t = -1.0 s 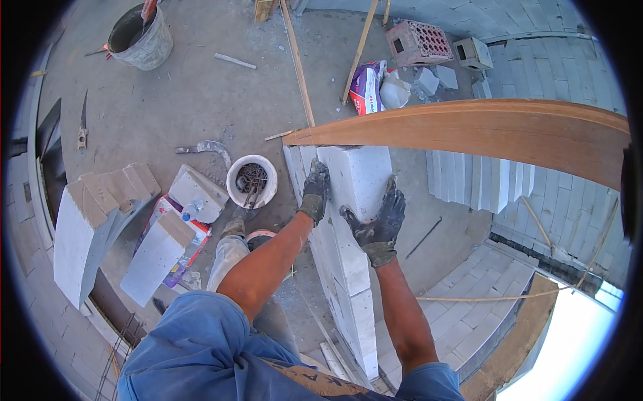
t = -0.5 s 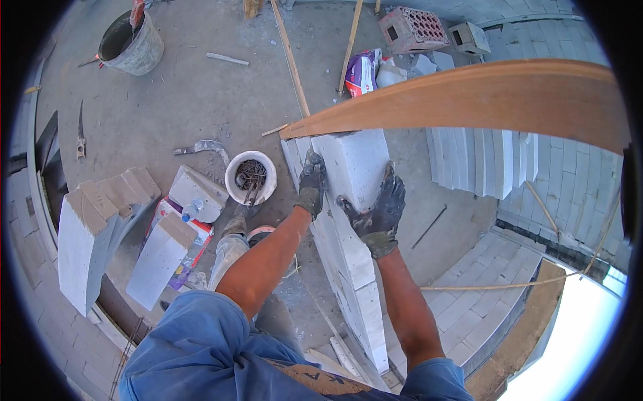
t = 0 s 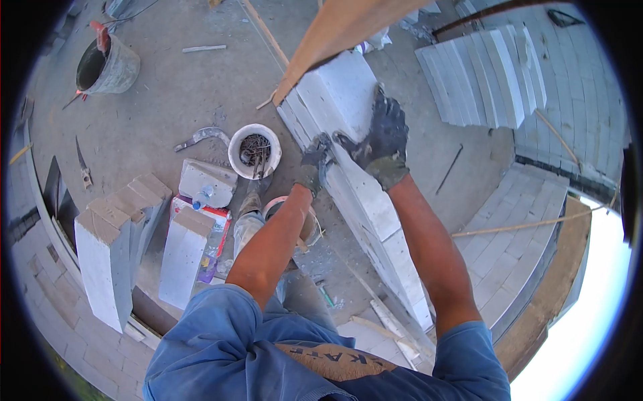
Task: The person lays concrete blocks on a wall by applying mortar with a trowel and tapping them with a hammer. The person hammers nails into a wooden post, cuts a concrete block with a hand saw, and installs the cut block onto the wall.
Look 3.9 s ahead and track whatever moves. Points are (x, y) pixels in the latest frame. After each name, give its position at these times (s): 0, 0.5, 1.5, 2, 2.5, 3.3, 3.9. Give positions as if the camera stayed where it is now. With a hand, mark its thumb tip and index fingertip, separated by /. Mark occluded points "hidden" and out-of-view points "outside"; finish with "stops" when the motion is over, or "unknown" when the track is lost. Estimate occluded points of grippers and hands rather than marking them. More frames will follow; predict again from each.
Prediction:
small cut white concrete block: (340, 98) (337, 90) (350, 117) (350, 117) (350, 117) (343, 121) (341, 121)
hammer with green handle: (325, 295) (325, 295) (325, 295) (325, 304) (324, 320) (373, 217) (371, 211)
left hand: (323, 141)/(325, 135) (333, 156)/(334, 138) (265, 258)/(276, 238) (274, 264)/(283, 246) (315, 209)/(339, 192) (385, 128)/(401, 113) (385, 133)/(396, 110)
right hand: (343, 134)/(383, 88) (352, 137)/(390, 94) (315, 297)/(319, 296) (317, 290)/(323, 288) (324, 315)/(324, 316) (375, 211)/(367, 209) (373, 205)/(365, 204)

